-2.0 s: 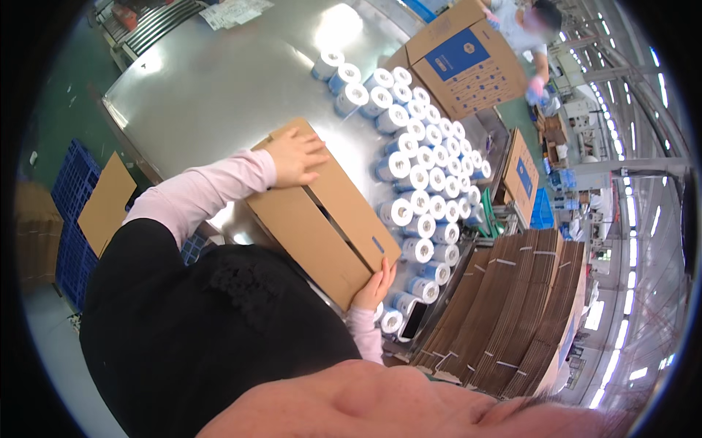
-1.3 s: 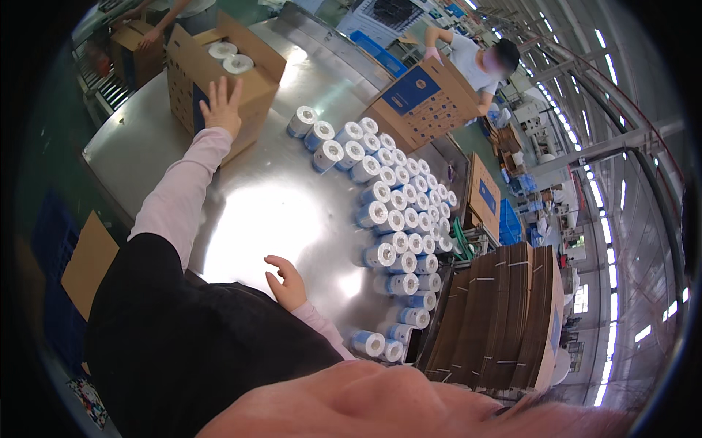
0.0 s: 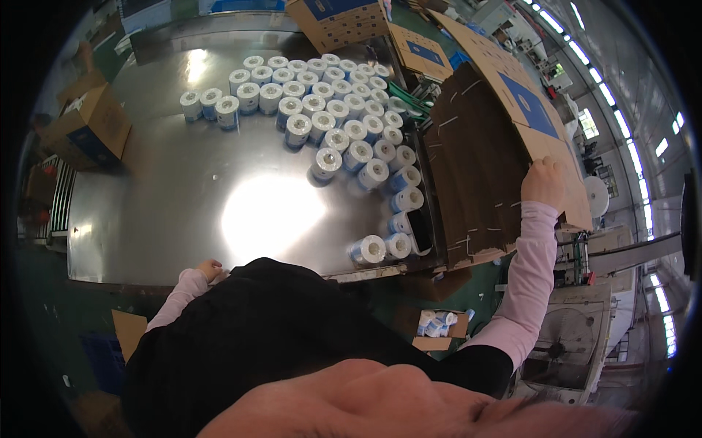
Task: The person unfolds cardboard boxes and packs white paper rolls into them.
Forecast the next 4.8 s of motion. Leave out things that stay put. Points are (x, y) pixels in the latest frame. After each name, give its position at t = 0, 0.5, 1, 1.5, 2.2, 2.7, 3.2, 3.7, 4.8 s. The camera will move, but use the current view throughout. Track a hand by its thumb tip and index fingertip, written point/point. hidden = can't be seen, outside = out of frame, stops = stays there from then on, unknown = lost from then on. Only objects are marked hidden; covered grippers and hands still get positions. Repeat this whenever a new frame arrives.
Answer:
brown cardboard box with blue label: (524, 109) (195, 189) (204, 216) (222, 194) (230, 180) (270, 199) (306, 187) (228, 213) (263, 215)
left hand: (221, 268)/(218, 265) (132, 94)/(117, 99) (136, 141)/(115, 130) (183, 201)/(178, 151) (191, 146)/(188, 142) (192, 154)/(191, 153) (161, 204)/(182, 176) (307, 214)/(304, 176) (217, 155)/(218, 169)
right hand: (534, 166)/(535, 169) (320, 212)/(314, 190) (315, 229)/(291, 197) (302, 153)/(307, 157) (302, 122)/(308, 89) (342, 194)/(345, 171) (391, 190)/(374, 190) (333, 166)/(336, 136) (335, 167)/(351, 158)

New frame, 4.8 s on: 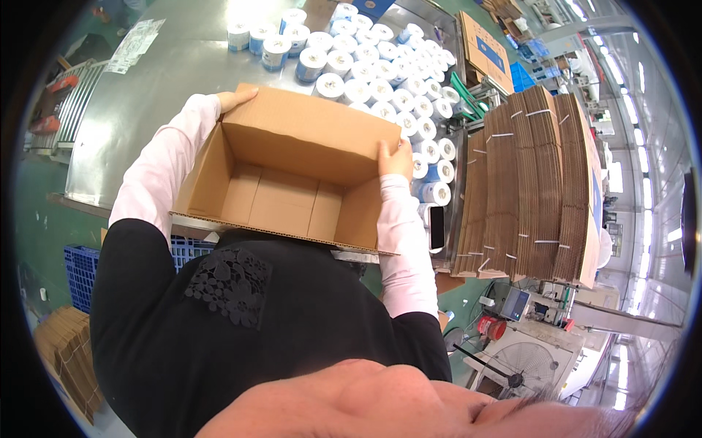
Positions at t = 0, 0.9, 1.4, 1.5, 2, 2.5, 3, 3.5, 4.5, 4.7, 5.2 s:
brown cardboard box with blue label: (294, 175) (389, 162) (389, 162) (389, 162) (389, 162) (389, 162) (338, 183) (318, 189) (318, 189) (318, 189) (310, 192)
pair of white paper rolls: hidden (350, 126) (376, 97) (377, 71) (329, 183) (322, 192) stops
pair of white paper rolls: hidden (416, 166) (417, 180) (426, 161) (450, 146) (373, 195) (358, 196) stops
pair of white paper rolls: hidden hidden hidden hidden hidden hidden hidden (354, 105) (287, 149) (253, 181) (260, 181)
pair of white paper rolls: hidden hidden hidden hidden hidden hidden hidden (390, 144) (415, 161) (297, 188) (295, 184)
left hand: (255, 94)/(252, 109) (348, 141)/(360, 133) (363, 92)/(361, 91) (373, 70)/(378, 68) (320, 200)/(331, 185) (319, 208)/(327, 196) (368, 140)/(381, 136) (362, 117)/(369, 104) (303, 123)/(302, 118) (251, 192)/(262, 178) (326, 122)/(332, 118)
right hand: (379, 142)/(399, 137) (423, 163)/(427, 154) (406, 176)/(407, 179) (431, 164)/(432, 162) (465, 160)/(459, 140) (376, 202)/(372, 195) (399, 201)/(417, 173) (391, 148)/(389, 134) (407, 150)/(399, 140) (300, 194)/(295, 185) (375, 157)/(375, 143)

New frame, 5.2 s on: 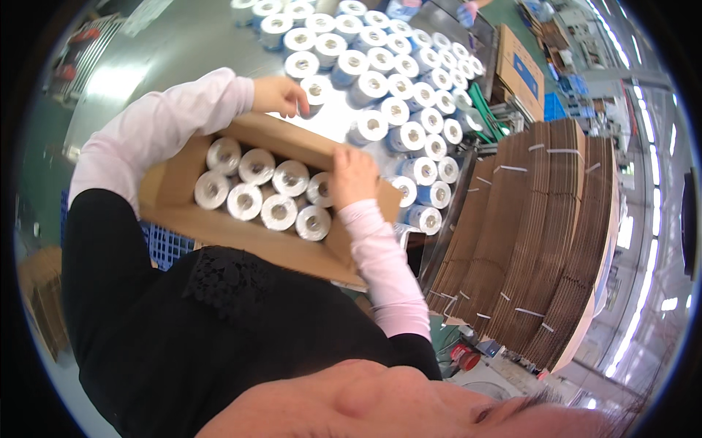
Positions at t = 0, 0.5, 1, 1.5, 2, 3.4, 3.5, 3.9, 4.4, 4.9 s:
brown cardboard box with blue label: (263, 195) (278, 182) (278, 182) (278, 182) (261, 186) (266, 177) stops
pair of white paper rolls: (308, 77) (296, 84) (332, 62) (199, 174) hidden (201, 176) (201, 176) (201, 176) (201, 176) hidden
pair of white paper rolls: (411, 181) (415, 174) (432, 165) (238, 188) stops
pair of white paper rolls: hidden hidden hidden hidden (360, 103) (284, 139) (290, 169) (276, 188) (264, 192) (264, 192)
pair of white paper rolls: hidden hidden hidden hidden (418, 137) (422, 173) (393, 193) (319, 201) (306, 200) (306, 200)
pair of white paper rolls: hidden hidden hidden hidden hidden hidden hidden hidden (339, 56) (312, 62)
pair of white paper rolls: hidden hidden hidden hidden hidden hidden hidden hidden (425, 171) (384, 177)
left hand: (289, 119)/(300, 114) (303, 96)/(303, 80) (304, 52)/(318, 49) (194, 193)/(207, 180) (345, 103)/(349, 93) (272, 147)/(292, 136) (267, 170)/(277, 161) (274, 205)/(284, 194) (338, 74)/(342, 69) (323, 74)/(323, 56)
right hand: (338, 168)/(338, 150) (406, 183)/(409, 167) (439, 175)/(439, 171) (235, 198)/(230, 183) (353, 176)/(366, 151) (465, 172)/(452, 149) (424, 185)/(413, 164) (315, 206)/(315, 197) (424, 166)/(437, 157) (372, 180)/(381, 176)

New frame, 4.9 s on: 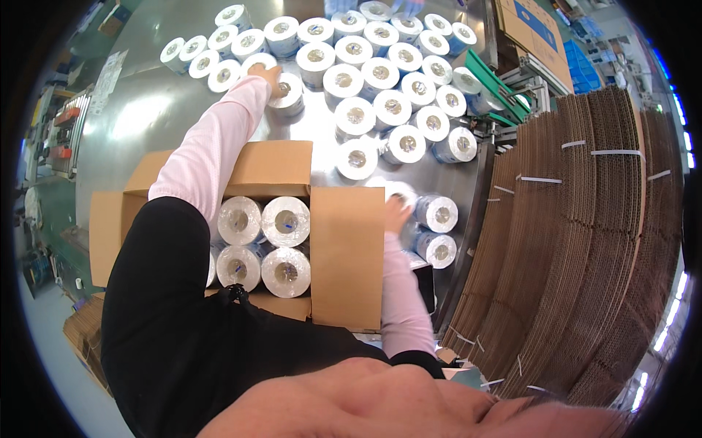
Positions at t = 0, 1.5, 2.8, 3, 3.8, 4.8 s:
brown cardboard box with blue label: (247, 239) (221, 254) (191, 283) (191, 283) (168, 281) (86, 214)
pair of white paper rolls: (272, 81) (140, 247) (140, 247) (140, 247) hidden hidden
pair of white paper rolls: (389, 197) (188, 263) (188, 263) (188, 263) hidden hidden
pair of white paper rolls: (355, 137) (342, 144) (159, 265) (199, 277) (166, 272) hidden
pair of white paper rolls: hidden (386, 134) (372, 244) (261, 296) (223, 266) hidden
left hand: (285, 93)/(282, 71) (339, 152)/(344, 132) (154, 263)/(167, 233) (198, 286)/(210, 271) (167, 322)/(152, 284) (168, 251)/(169, 223)
right hand: (371, 207)/(383, 198) (331, 217)/(343, 191) (450, 246)/(424, 193) (287, 296)/(273, 281) (228, 215)/(236, 208) (186, 253)/(188, 230)

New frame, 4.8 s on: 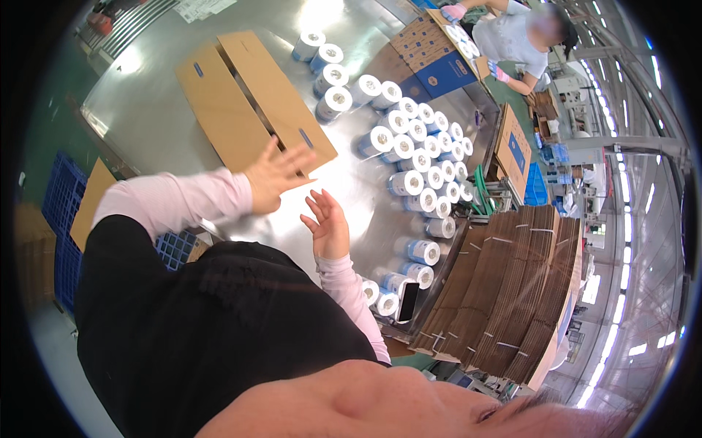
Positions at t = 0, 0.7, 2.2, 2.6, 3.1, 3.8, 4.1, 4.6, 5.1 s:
brown cardboard box with blue label: (254, 107) outside stops
brown cardboard box with blue label: (566, 312) (566, 312) (330, 222) (352, 219) (375, 252) (371, 240) (378, 211) (349, 209) (323, 204)
left hand: (280, 199)/(313, 179) (238, 243)/(232, 237) (277, 43)/(249, 22) (226, 103)/(275, 63) (280, 244)/(251, 207) (292, 163)/(295, 160) (253, 129)/(286, 117) (351, 176)/(378, 140) (264, 131)/(269, 133)
right hand: (332, 209)/(324, 193) (530, 301)/(538, 299) (419, 263)/(397, 222) (443, 261)/(431, 242) (420, 219)/(423, 201) (449, 272)/(453, 266) (426, 272)/(420, 260) (420, 242)/(448, 224) (383, 257)/(396, 243)

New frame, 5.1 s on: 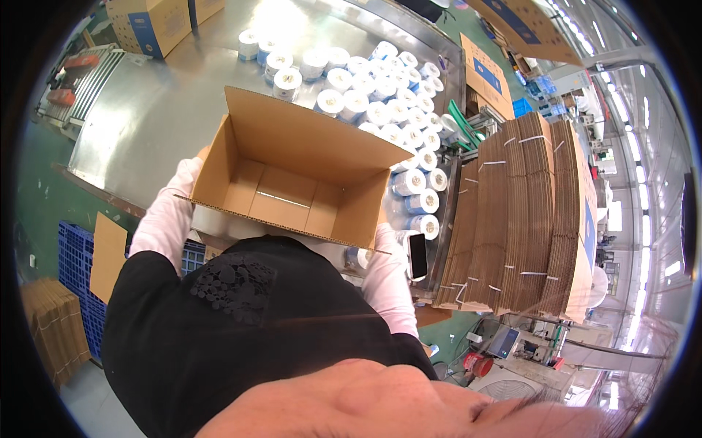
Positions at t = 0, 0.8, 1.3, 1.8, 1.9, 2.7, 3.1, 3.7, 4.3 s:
brown cardboard box with blue label: (294, 175) (282, 212) (298, 193) (298, 193) (298, 193) (298, 193) (305, 200) (294, 194) (294, 194)
pair of white paper rolls: hidden (306, 92) (301, 94) (288, 101) (305, 100) (307, 196) (312, 204) stops
pair of white paper rolls: hidden hidden (409, 140) (387, 166) (376, 173) (343, 203) stops
pair of white paper rolls: hidden hidden (363, 128) (363, 128) (363, 128) (363, 128) (363, 128) (351, 130) (310, 92)
pair of white paper rolls: hidden hidden (414, 201) (414, 201) (414, 201) (414, 201) (414, 201) (405, 214) (454, 165)
left hand: (221, 127)/(228, 129) (242, 151)/(238, 137) (322, 99)/(302, 88) (290, 100)/(282, 94) (299, 94)/(294, 92) (306, 208)/(316, 198) (343, 196)/(349, 203) (347, 137)/(353, 132) (293, 87)/(301, 89)
right hand: (375, 214)/(384, 197) (348, 183)/(347, 185) (359, 161)/(360, 155) (376, 168)/(384, 165) (369, 178)/(375, 174) (339, 205)/(335, 200) (371, 180)/(373, 178) (407, 200)/(416, 199) (462, 158)/(455, 144)

